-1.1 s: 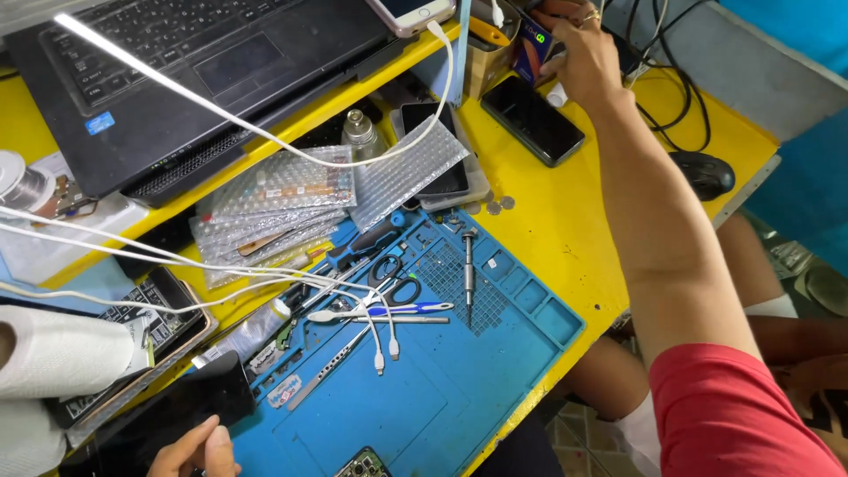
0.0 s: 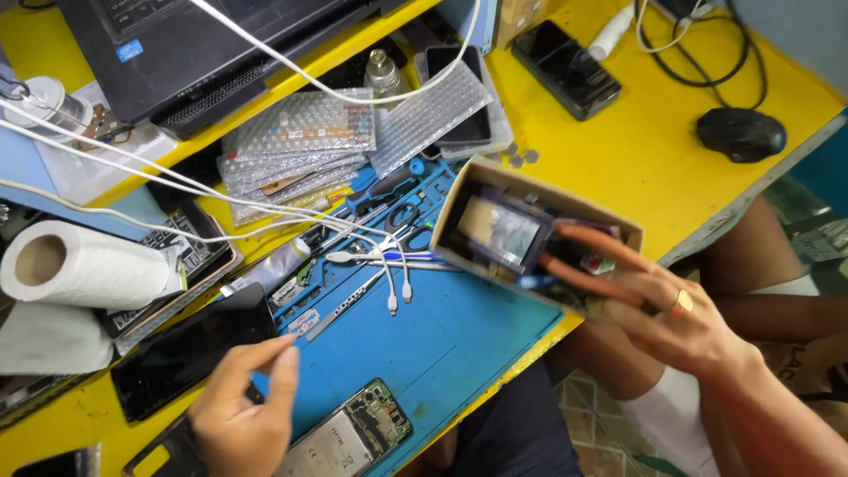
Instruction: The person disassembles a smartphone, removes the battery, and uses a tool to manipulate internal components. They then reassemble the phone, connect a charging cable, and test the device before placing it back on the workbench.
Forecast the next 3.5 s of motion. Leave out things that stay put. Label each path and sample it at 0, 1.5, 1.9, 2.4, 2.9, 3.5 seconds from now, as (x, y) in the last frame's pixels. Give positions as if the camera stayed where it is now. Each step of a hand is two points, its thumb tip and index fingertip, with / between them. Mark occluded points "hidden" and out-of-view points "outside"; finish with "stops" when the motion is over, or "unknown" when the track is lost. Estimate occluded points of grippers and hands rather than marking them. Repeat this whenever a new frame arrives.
small cardboard box of tools: (533, 236) (466, 308) (497, 313) (488, 308) (464, 318) (458, 313)
orange-handled pliers: (587, 260) (447, 284) (498, 290) (468, 288) (386, 322) (337, 314)
left hand: (288, 348)/(291, 338) (429, 297)/(434, 272) (474, 307)/(462, 288) (480, 325)/(444, 268) (418, 316)/(395, 291) (380, 305)/(329, 244)
right hand: (616, 301)/(610, 303) (595, 341)/(507, 334) (550, 331)/(542, 327) (512, 336)/(502, 318) (503, 337)/(447, 312) (492, 323)/(451, 284)

